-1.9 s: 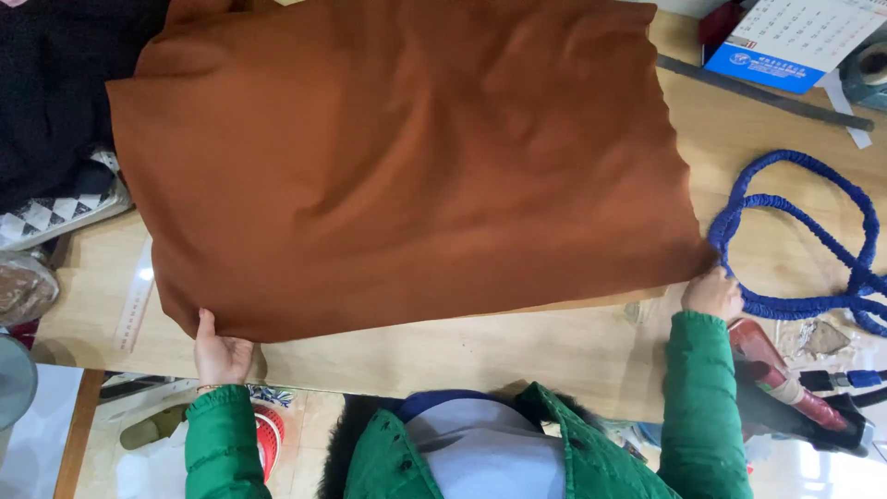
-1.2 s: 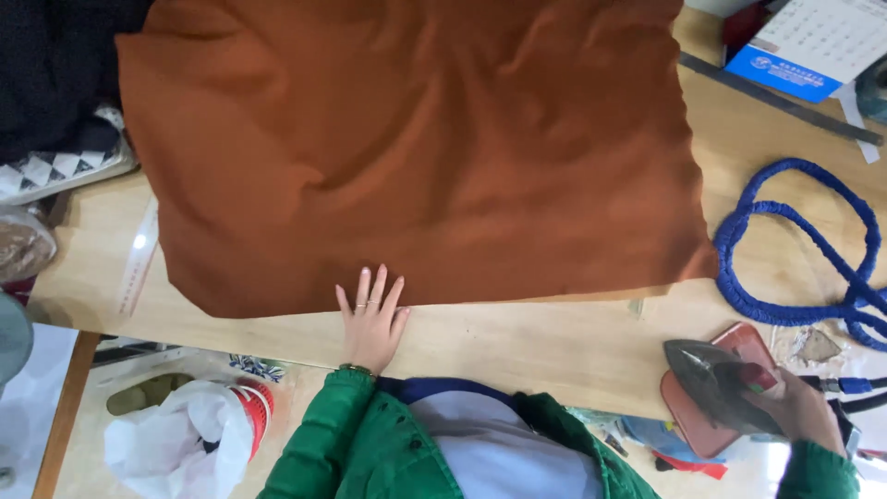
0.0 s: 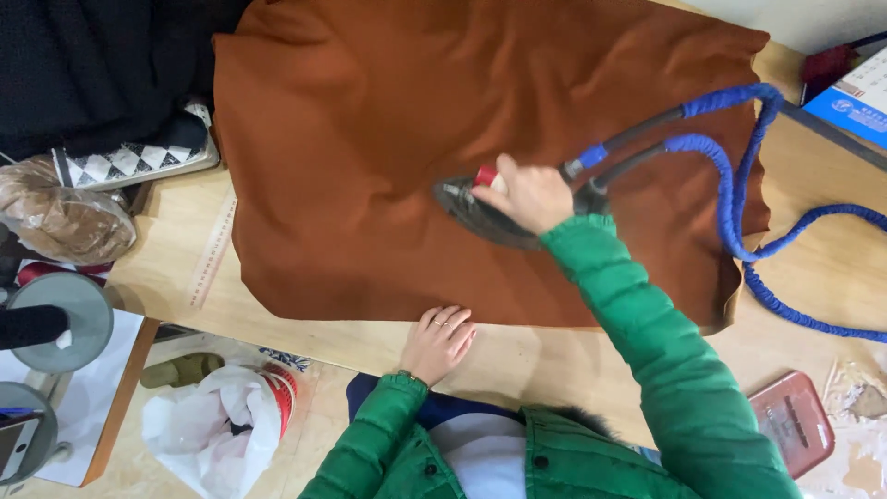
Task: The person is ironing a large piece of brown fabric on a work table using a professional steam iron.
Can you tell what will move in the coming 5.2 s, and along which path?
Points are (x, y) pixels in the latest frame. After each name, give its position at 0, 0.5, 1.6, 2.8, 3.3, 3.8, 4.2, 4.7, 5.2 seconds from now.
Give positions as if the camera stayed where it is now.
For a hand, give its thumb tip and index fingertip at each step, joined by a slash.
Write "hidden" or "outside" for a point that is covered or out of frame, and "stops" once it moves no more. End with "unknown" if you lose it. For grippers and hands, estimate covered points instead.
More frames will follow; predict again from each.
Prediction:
steam iron with blue hose: (510, 208) (474, 281) (471, 311) (618, 313) (549, 203) (545, 136) (524, 209) (487, 205) (478, 122)
left hand: (472, 332)/(474, 325) (475, 347)/(474, 341) (475, 355)/(470, 347) (505, 338)/(509, 310) (508, 337)/(509, 306) (507, 334)/(507, 307) (421, 255)/(432, 242) (390, 192)/(388, 177) (467, 307)/(451, 277)
right hand: (475, 194)/(508, 178) (430, 289)/(455, 260) (425, 321)/(458, 301) (586, 326)/(614, 301) (511, 193)/(546, 177) (505, 109)/(541, 99) (485, 217)/(510, 192) (443, 211)/(470, 186) (430, 105)/(470, 89)

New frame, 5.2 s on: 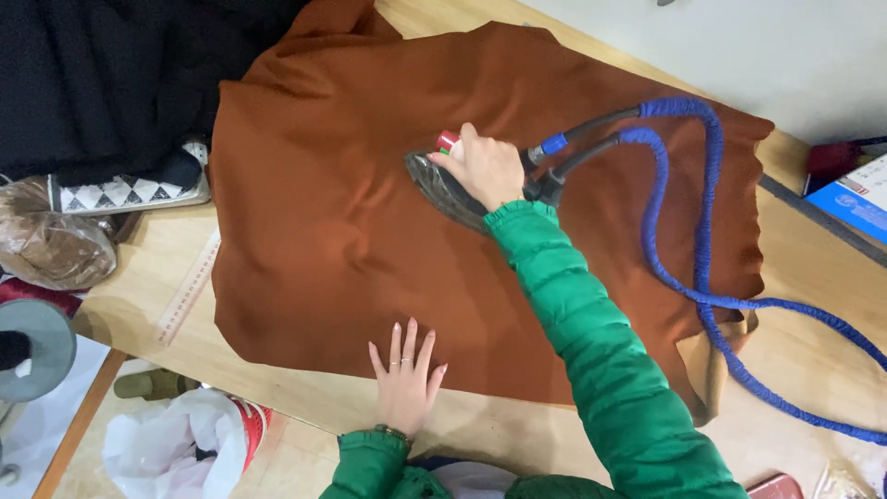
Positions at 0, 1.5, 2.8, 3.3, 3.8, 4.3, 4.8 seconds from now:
steam iron with blue hose: (474, 183) (588, 232) (620, 255) (612, 253) (585, 340) (506, 362) (528, 294)
left hand: (445, 367)/(432, 334) (434, 368)/(432, 349) (425, 364)/(419, 348) (430, 361)/(421, 344) (409, 352)/(392, 337) (363, 361)/(338, 348) (362, 364)/(334, 348)
right hand: (428, 162)/(469, 151) (557, 208)/(597, 196) (584, 225)/(626, 219) (575, 226)/(615, 216) (547, 331)/(581, 314) (464, 369)/(487, 337) (481, 285)/(516, 265)

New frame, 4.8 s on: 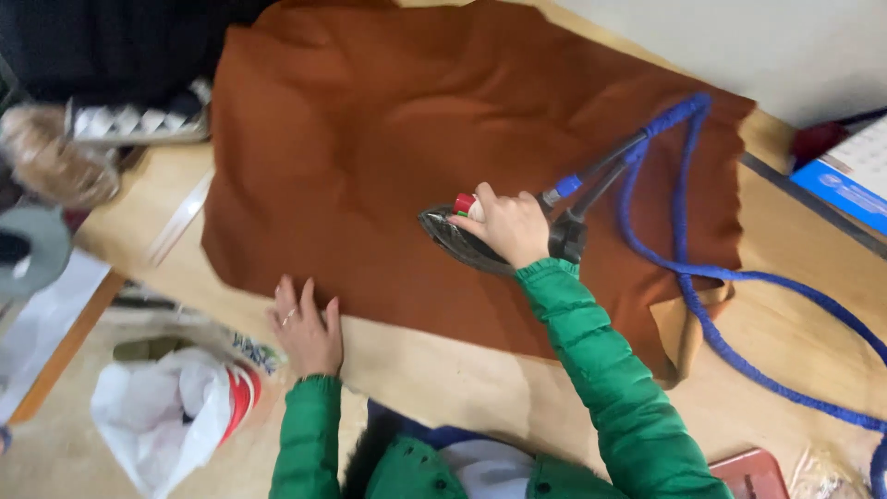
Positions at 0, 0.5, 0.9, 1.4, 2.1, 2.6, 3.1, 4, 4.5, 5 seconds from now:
steam iron with blue hose: (496, 233) (512, 170) (512, 140) (512, 142) (478, 187) (459, 143) (437, 134) (442, 118) (414, 177) (417, 180)
left hand: (336, 298)/(310, 279) (330, 299)/(299, 279) (328, 307)/(299, 289) (326, 307)/(298, 288) (334, 308)/(306, 287) (309, 268)/(316, 257) (306, 263)/(313, 259) (305, 262)/(312, 258) (305, 263)/(311, 256) (315, 269)/(316, 263)
right hand: (452, 221)/(486, 204) (471, 150)/(513, 143) (473, 117)/(513, 114) (472, 120)/(512, 114) (438, 171)/(478, 167) (428, 115)/(467, 112) (411, 104)/(448, 103) (414, 85)/(454, 90) (387, 153)/(422, 148) (389, 160)/(427, 154)

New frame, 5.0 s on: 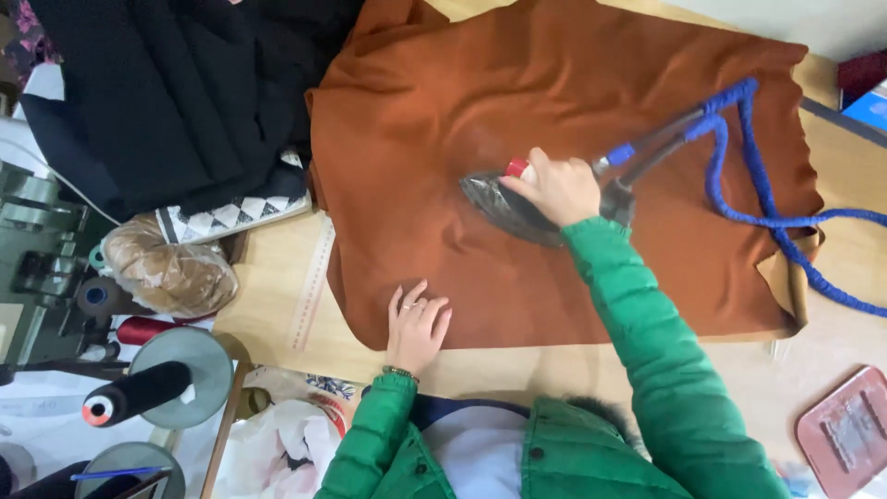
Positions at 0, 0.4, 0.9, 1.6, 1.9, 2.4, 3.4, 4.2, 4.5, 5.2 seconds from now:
steam iron with blue hose: (538, 202) (569, 285) (548, 283) (536, 345) (546, 285) (659, 339) (804, 338) (824, 355) (815, 335) (770, 330)
left hand: (450, 311)/(446, 304) (453, 313)/(441, 315) (443, 313)/(442, 309) (425, 346)/(423, 333) (440, 350)/(437, 337) (523, 359)/(520, 346) (576, 357)/(554, 326) (578, 356)/(563, 328) (576, 355)/(561, 325) (572, 353)/(556, 322)
right hand: (504, 188)/(541, 174) (539, 288)/(563, 256) (504, 272)/(533, 252) (481, 355)/(508, 323) (480, 276)/(507, 251) (551, 334)/(586, 310) (655, 314)/(679, 286) (666, 337)/(691, 310) (655, 314)/(684, 291) (633, 309)/(658, 277)

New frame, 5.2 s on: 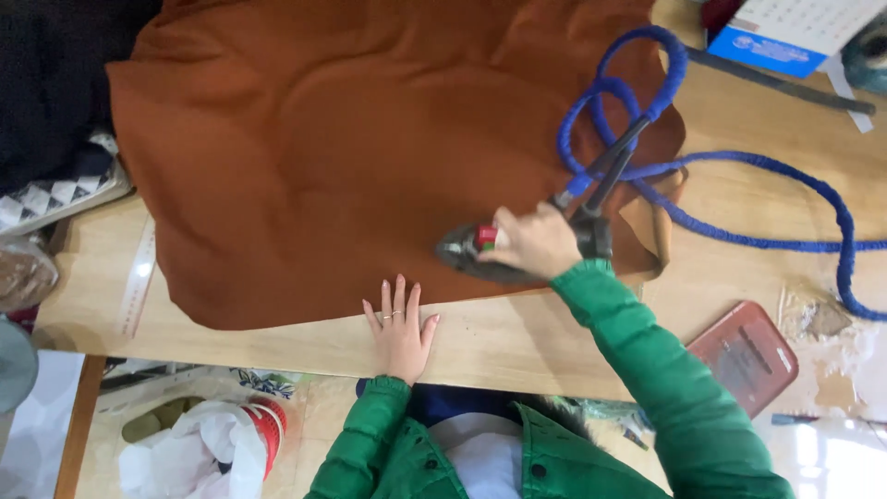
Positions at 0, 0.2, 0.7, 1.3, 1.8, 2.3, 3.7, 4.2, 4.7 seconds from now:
large brown fabric: (391, 155) (391, 155) (391, 155) (391, 155) (403, 151) (391, 150) (470, 69) (390, 124) (385, 127)
steam iron with blue hose: (520, 249) (543, 306) (752, 361) (794, 372) stops
left hand: (438, 315)/(418, 285) (438, 315)/(418, 285) (437, 314)/(416, 284) (373, 324)/(347, 317) (322, 307)/(328, 306) (303, 264)/(322, 271) (58, 57)/outside (243, 248)/(235, 264) (351, 279)/(345, 264)
right hand: (481, 261)/(502, 226) (524, 323)/(524, 287) (725, 340)/(750, 334) (716, 297)/(755, 273) (706, 256)/(713, 254) (656, 216)/(677, 232) outside (643, 242)/(659, 235) (669, 238)/(680, 240)

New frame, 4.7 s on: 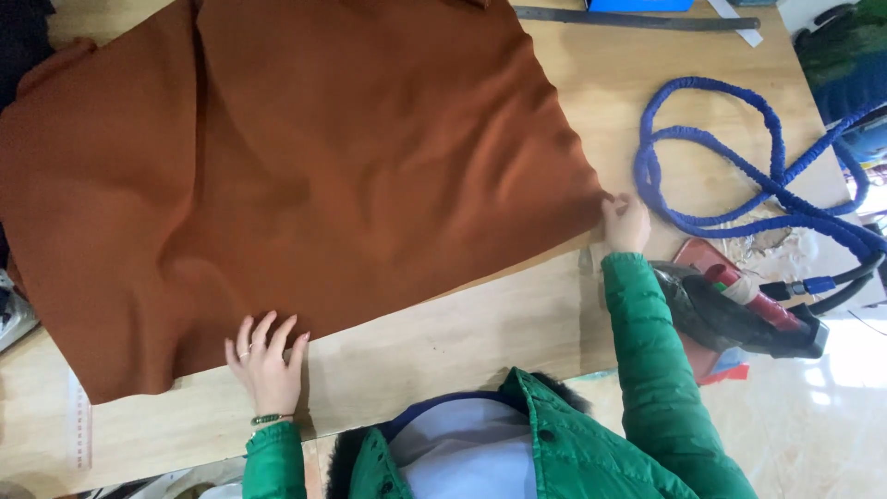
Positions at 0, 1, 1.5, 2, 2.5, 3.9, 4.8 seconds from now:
large brown fabric: (291, 173) (302, 179) (312, 172) (315, 180) (325, 203) stops
steam iron with blue hose: (737, 310) (737, 310) (737, 310) (737, 310) (737, 310) (723, 298) (744, 306)
left hand: (304, 333)/(293, 320) (279, 328)/(272, 337) (272, 337)/(258, 337) (221, 348)/(211, 353) (230, 409)/(213, 420) (479, 349)/(479, 320) (407, 353)/(411, 344)
right hand: (606, 199)/(617, 197) (623, 210)/(633, 209) (616, 232)/(624, 225) (605, 224)/(617, 224) (621, 268)/(633, 257) (701, 287)/(734, 244) (647, 239)/(655, 241)

